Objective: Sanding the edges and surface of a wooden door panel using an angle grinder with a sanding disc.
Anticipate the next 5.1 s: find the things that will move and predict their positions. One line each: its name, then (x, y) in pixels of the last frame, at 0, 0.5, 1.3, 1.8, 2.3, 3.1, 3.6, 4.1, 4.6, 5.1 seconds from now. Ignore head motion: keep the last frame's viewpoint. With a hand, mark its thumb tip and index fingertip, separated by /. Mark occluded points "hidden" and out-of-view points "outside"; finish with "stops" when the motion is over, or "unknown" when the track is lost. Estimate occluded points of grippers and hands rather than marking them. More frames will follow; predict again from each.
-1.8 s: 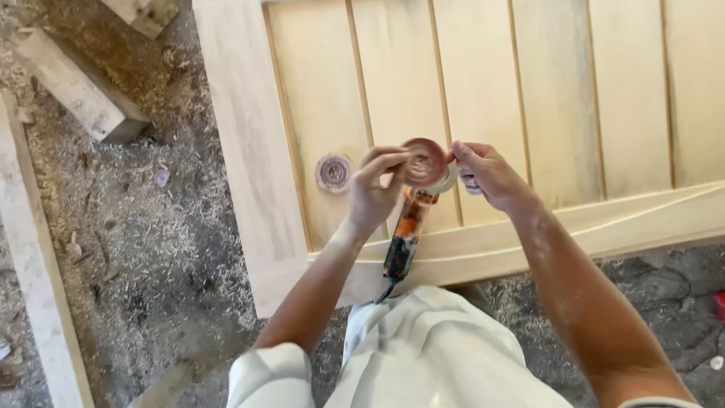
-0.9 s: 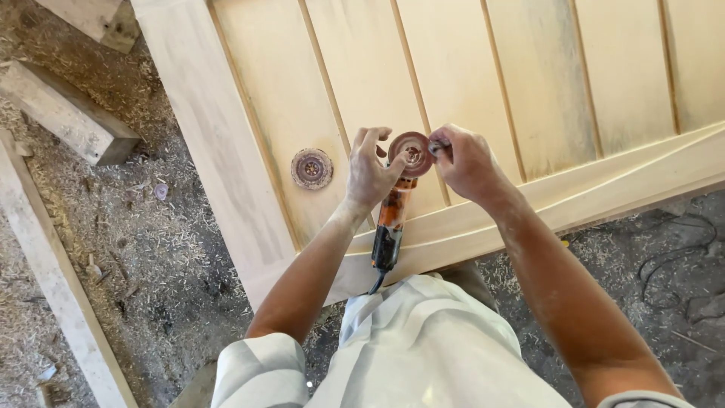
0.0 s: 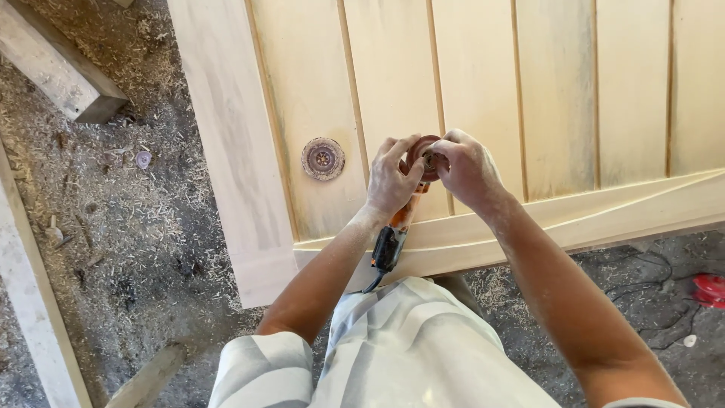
orange and black angle grinder: (401, 218) (400, 220) (397, 223) (395, 222) (398, 220) (417, 165) (417, 161) (412, 167) (412, 169) (383, 219)
reddish-brown sanding disc: (425, 158) (427, 159) (424, 161) (424, 164) (429, 164) (431, 163) (448, 163) (455, 178) (445, 177) (422, 171)
left hand: (420, 159)/(417, 135) (420, 160)/(416, 139) (422, 162)/(417, 144) (425, 190)/(405, 153) (441, 187)/(407, 166) (419, 172)/(400, 149) (422, 184)/(404, 145) (410, 180)/(401, 156) (412, 194)/(394, 155) (416, 193)/(392, 156)
right hand: (436, 158)/(430, 150) (429, 169)/(431, 152) (430, 156)/(428, 151) (426, 154)/(413, 144) (436, 157)/(433, 147) (436, 159)/(426, 137) (451, 164)/(444, 142) (455, 172)/(453, 156) (443, 176)/(444, 170) (426, 151)/(427, 144)

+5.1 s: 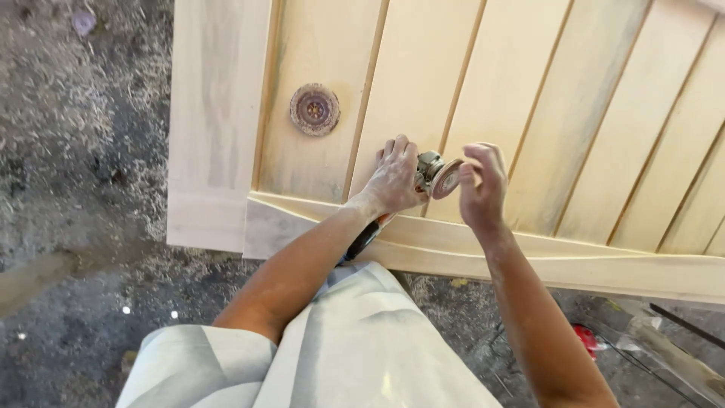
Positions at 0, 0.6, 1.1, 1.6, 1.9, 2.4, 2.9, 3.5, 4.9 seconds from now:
orange and black angle grinder: (387, 215) (386, 224) (388, 222) (390, 224) (389, 219) (389, 212) (403, 183) (535, 284) (406, 251)
reddish-brown sanding disc: (447, 179) (440, 191) hidden hidden hidden (432, 167) (446, 141) (588, 238) (388, 219)
small metal lock nut: (450, 180) hidden hidden hidden hidden hidden (446, 141) (588, 237) hidden
left hand: (426, 199)/(414, 152) (428, 197)/(414, 160) (432, 200)/(417, 161) (431, 198)/(415, 162) (427, 197)/(414, 161) (429, 193)/(412, 161) (391, 226)/(375, 194) (466, 356)/(459, 312) (271, 211)/(273, 194)
right hand: (461, 160)/(462, 154) (439, 164)/(442, 173) (442, 159)/(445, 165) (453, 148)/(446, 164) (428, 159)/(433, 166) (443, 132)/(440, 143) (479, 244)/(470, 251) (530, 269)/(515, 245) (390, 265)/(419, 253)

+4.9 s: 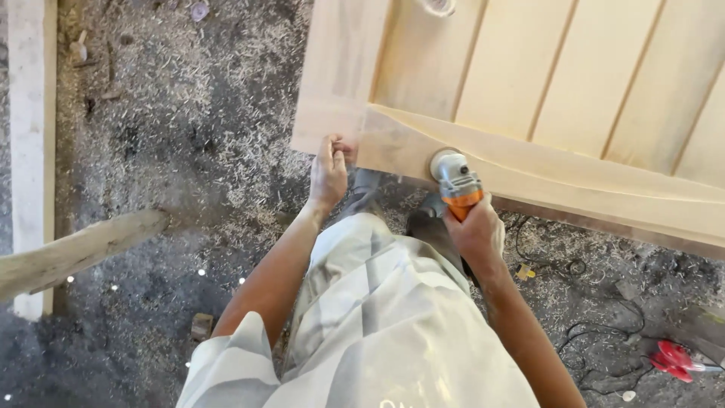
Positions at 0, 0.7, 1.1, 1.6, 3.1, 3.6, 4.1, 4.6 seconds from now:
orange and black angle grinder: (462, 197) (429, 171) (405, 152) (493, 221) (470, 197) (523, 207) (552, 217) (557, 219)
reddish-brown sanding disc: (446, 163) (407, 139) (386, 119) (479, 186) (461, 166) (516, 175) (546, 186) (551, 189)
left hand: (338, 151)/(341, 136) (319, 147)/(323, 134) (329, 142)/(335, 130) (386, 146)/(392, 131) (396, 142)/(406, 128) (464, 176)/(449, 131) (483, 187)/(464, 137) (493, 189)/(478, 139)
right hand: (445, 209)/(475, 200) (414, 185)/(439, 175) (395, 169)/(416, 152) (475, 232)/(499, 223) (454, 212)/(479, 205) (507, 218)/(532, 214) (535, 226)/(558, 224) (542, 226)/(564, 226)

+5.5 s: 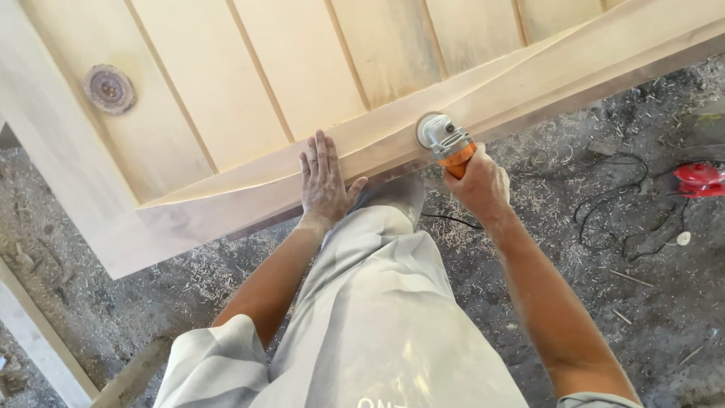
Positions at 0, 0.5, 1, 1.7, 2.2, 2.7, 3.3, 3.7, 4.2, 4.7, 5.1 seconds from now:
orange and black angle grinder: (457, 155) (492, 139) (547, 123) (628, 74) (527, 132) (439, 176) (538, 146) (601, 118) (700, 83) (673, 78) (520, 127)
reddish-brown sanding disc: (432, 129) (467, 112) (523, 88) (605, 46) (505, 101) (414, 151) (512, 116) (573, 89) (672, 51) (648, 46) (493, 102)
left hand: (366, 179)/(325, 138) (373, 178)/(335, 136) (344, 188)/(299, 153) (334, 153)/(275, 144) (344, 160)/(294, 141) (336, 175)/(290, 153) (404, 152)/(356, 127) (453, 132)/(406, 102) (454, 125)/(403, 103) (437, 129)/(390, 113) (424, 136)/(386, 119)
right hand: (445, 172)/(467, 158) (478, 156)/(503, 141) (529, 142)/(555, 127) (607, 93)/(639, 77) (512, 148)/(540, 133) (439, 194)/(455, 169) (528, 162)/(552, 142) (584, 136)/(611, 121) (674, 100)/(715, 83) (650, 93)/(688, 78) (521, 144)/(539, 121)

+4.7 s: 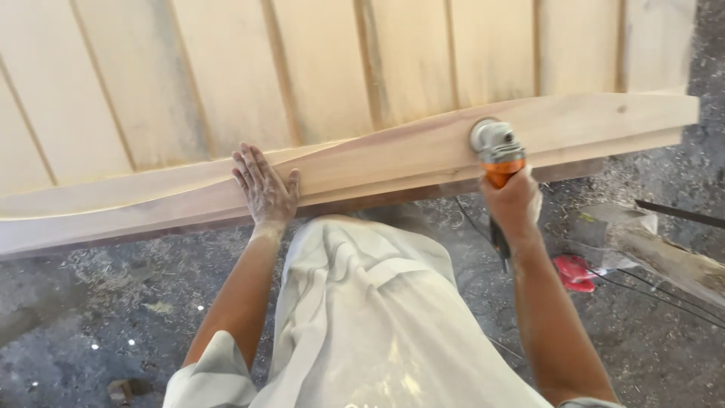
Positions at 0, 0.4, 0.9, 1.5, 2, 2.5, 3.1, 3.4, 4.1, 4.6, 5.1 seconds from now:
orange and black angle grinder: (503, 167) (365, 186) (409, 176) (521, 137) (602, 130) (618, 147) (471, 159) (388, 177) (457, 176) (553, 147) (627, 128)
reddish-brown sanding disc: (487, 134) (343, 158) (384, 148) (498, 109) (588, 101) (609, 117) (453, 130) (369, 149) (439, 146) (538, 115) (620, 96)
left hand: (296, 172)/(248, 148) (279, 177)/(243, 153) (315, 179)/(276, 148) (361, 163)/(313, 133) (349, 159)/(301, 127) (340, 165)/(292, 134) (353, 172)/(330, 135) (312, 176)/(291, 138) (361, 166)/(329, 128) (376, 150)/(337, 106) (373, 151)/(335, 108)
right hand: (485, 176)/(515, 170) (363, 202)/(382, 184) (402, 195)/(423, 176) (504, 154)/(530, 143) (581, 144)/(611, 135) (597, 151)/(627, 153) (457, 173)/(483, 162) (385, 195)/(405, 175) (446, 195)/(470, 180) (534, 159)/(561, 153) (605, 131)/(632, 134)

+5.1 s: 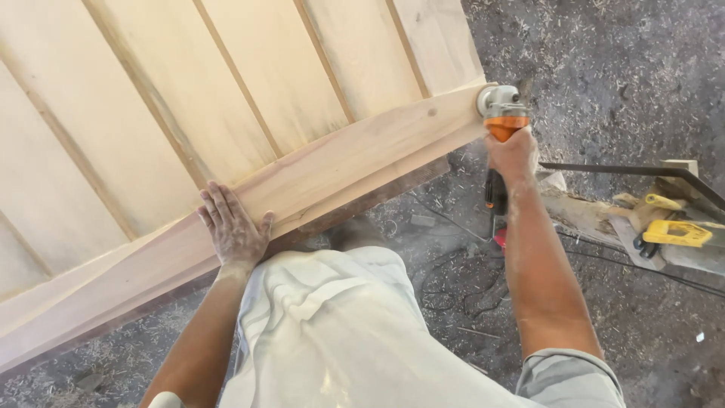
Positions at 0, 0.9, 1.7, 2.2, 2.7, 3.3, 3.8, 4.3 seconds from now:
orange and black angle grinder: (505, 127) (400, 270) (327, 388) outside outside outside outside outside
reddish-brown sanding disc: (489, 100) (372, 220) (306, 335) (273, 392) (258, 382) (225, 376) (193, 370) outside
long wavy-edged wooden board: (187, 241) (220, 253) (151, 293) (171, 319) (138, 321) (134, 337) (58, 379) (53, 391)
left hand: (271, 213)/(217, 186) (143, 311)/(102, 287) (116, 296)/(111, 283) (158, 305)/(165, 294) (128, 305)/(135, 289) (138, 317)/(143, 308) (64, 344)/(67, 334) outside
right hand: (487, 135)/(513, 131) (381, 272)/(401, 253) (311, 390)/(333, 374) outside outside outside outside/(227, 399) outside

